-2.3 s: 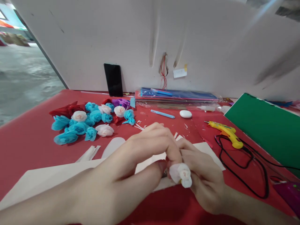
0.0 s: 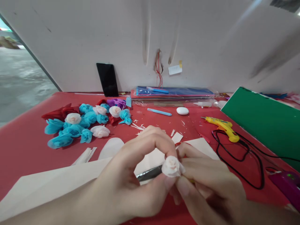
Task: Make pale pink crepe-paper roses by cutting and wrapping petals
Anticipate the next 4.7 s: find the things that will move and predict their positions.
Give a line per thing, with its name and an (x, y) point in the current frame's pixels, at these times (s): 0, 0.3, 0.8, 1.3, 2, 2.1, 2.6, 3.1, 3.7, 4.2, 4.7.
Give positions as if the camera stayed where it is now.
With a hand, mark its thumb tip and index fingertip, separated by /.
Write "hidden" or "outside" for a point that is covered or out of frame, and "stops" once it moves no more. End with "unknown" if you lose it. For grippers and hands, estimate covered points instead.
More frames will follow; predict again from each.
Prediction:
pale pink paper rose on wire stem: (172, 167) (169, 168) (163, 165) (157, 165) (154, 180) (155, 182) (155, 182) (159, 173) (176, 173) (177, 177) (169, 183)
left hand: (174, 167)/(177, 175) (169, 168)/(173, 176) (180, 172)/(168, 165) (160, 165)/(162, 175) (164, 180)/(170, 198) (164, 187)/(170, 200) (164, 180)/(169, 198) (153, 173)/(170, 179) (166, 162)/(165, 184) (167, 169)/(168, 191) (157, 160)/(162, 187)
right hand: (174, 175)/(176, 199) (175, 176)/(179, 206) (174, 174)/(183, 207) (165, 183)/(181, 215) (166, 196)/(181, 221) (168, 209)/(183, 218) (167, 201)/outside (159, 189)/(175, 218) (172, 171)/(169, 183) (171, 173)/(164, 185) (165, 165)/(169, 191)

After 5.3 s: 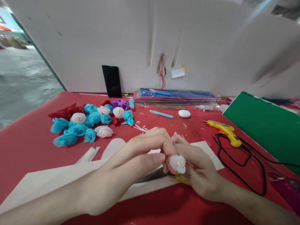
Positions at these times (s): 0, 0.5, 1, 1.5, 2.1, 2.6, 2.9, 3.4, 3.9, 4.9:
pale pink paper rose on wire stem: (178, 164) (176, 147) (173, 148) (167, 165) (160, 167) (171, 166) (168, 164) (165, 164) (164, 164) (159, 171)
left hand: (170, 152)/(173, 176) (173, 152)/(175, 160) (174, 152)/(174, 144) (166, 175)/(174, 175) (159, 177)/(164, 179) (165, 172)/(185, 154) (174, 173)/(182, 163) (164, 164)/(173, 168) (163, 166)/(169, 171) (162, 171)/(165, 183)
right hand: (177, 166)/(175, 180) (165, 154)/(172, 173) (172, 153)/(180, 180) (175, 173)/(191, 203) (164, 177)/(178, 209) (171, 175)/(191, 209) (177, 172)/(184, 202) (172, 166)/(173, 187) (172, 173)/(168, 193) (164, 183)/(180, 211)

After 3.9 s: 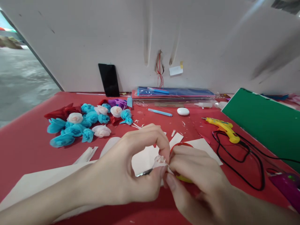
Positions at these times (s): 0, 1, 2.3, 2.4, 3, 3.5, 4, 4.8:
pale pink paper rose on wire stem: (160, 162) (155, 169) (159, 161) (158, 161) (177, 145) (182, 153) (182, 163) (177, 180)
left hand: (159, 164)/(164, 169) (158, 170)/(160, 182) (153, 165)/(161, 171) (152, 163)/(158, 170) (172, 147)/(176, 147) (167, 156)/(171, 162) (170, 163)/(173, 169) (166, 163)/(175, 187)
right hand: (168, 171)/(165, 191) (160, 181)/(175, 210) (170, 166)/(164, 178) (168, 166)/(168, 183) (169, 156)/(172, 177) (176, 158)/(175, 181) (174, 167)/(178, 187) (178, 176)/(182, 194)

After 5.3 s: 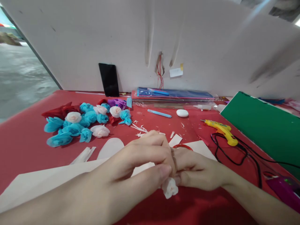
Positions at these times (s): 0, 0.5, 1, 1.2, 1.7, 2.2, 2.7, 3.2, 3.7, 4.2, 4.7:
pale pink paper rose on wire stem: (170, 187) (169, 175) (168, 162) (165, 135) (160, 135) (160, 138) (159, 138) (161, 129) (166, 139) (174, 156) (174, 159)
pale pink crepe-paper petal: hidden hidden hidden hidden (148, 151) (148, 151) (149, 151) (147, 136) (154, 138) (166, 146) (170, 149)
left hand: (169, 163)/(168, 198) (165, 151)/(165, 185) (159, 140)/(150, 169) (152, 131)/(142, 146) (148, 150)/(148, 146) (150, 153)/(150, 148) (151, 148)/(151, 144) (144, 131)/(144, 132) (150, 133)/(152, 138) (166, 149)/(169, 153) (165, 152)/(171, 154)
right hand: (173, 182)/(175, 202) (172, 178)/(175, 194) (168, 165)/(174, 180) (165, 140)/(170, 154) (159, 140)/(164, 147) (160, 143)/(161, 151) (161, 142)/(161, 152) (163, 133)/(159, 144) (171, 147)/(162, 159) (172, 156)/(168, 169) (170, 158)/(162, 163)

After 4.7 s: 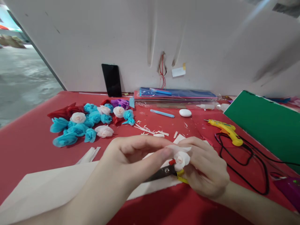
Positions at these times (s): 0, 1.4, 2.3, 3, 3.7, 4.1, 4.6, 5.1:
pale pink paper rose on wire stem: (182, 159) (171, 148) (174, 137) (161, 164) (157, 162) (157, 162) (156, 169) (155, 176)
pale pink crepe-paper petal: (178, 149) (168, 143) (166, 141) (159, 173) (158, 180) (159, 181) (158, 189) (157, 191)
left hand: (174, 152)/(181, 154) (166, 141)/(164, 146) (158, 135)/(165, 130) (159, 157)/(167, 164) (145, 164)/(156, 171) (145, 157)/(157, 174) (153, 167)/(159, 179) (152, 167)/(158, 177)
right hand: (178, 158)/(170, 163) (173, 148)/(167, 144) (171, 142)/(171, 148) (159, 166)/(163, 182) (163, 168)/(164, 186) (166, 170)/(173, 199) (161, 177)/(165, 197) (153, 189)/(157, 191)

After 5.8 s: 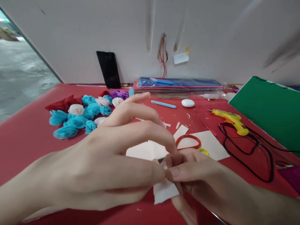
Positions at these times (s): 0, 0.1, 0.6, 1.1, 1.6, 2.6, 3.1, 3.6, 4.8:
pale pink paper rose on wire stem: (159, 164) (159, 164) (156, 166) (154, 168) (152, 168) (174, 156) (173, 158) (181, 153) (186, 145)
pale pink crepe-paper petal: (164, 189) (164, 189) (161, 189) (161, 190) (157, 185) (158, 156) (161, 148) (162, 148) (173, 144)
left hand: (146, 156)/(158, 181) (149, 159)/(158, 181) (152, 162)/(155, 178) (158, 165)/(161, 180) (152, 169)/(160, 179) (156, 153)/(160, 153) (157, 145)/(148, 154) (174, 159)/(153, 136) (176, 155)/(210, 154)
right hand: (166, 175)/(173, 200) (166, 172)/(172, 198) (163, 176)/(166, 188) (160, 178)/(163, 187) (158, 179)/(163, 195) (167, 157)/(158, 175) (164, 160)/(152, 181) (168, 153)/(162, 176) (176, 145)/(170, 149)

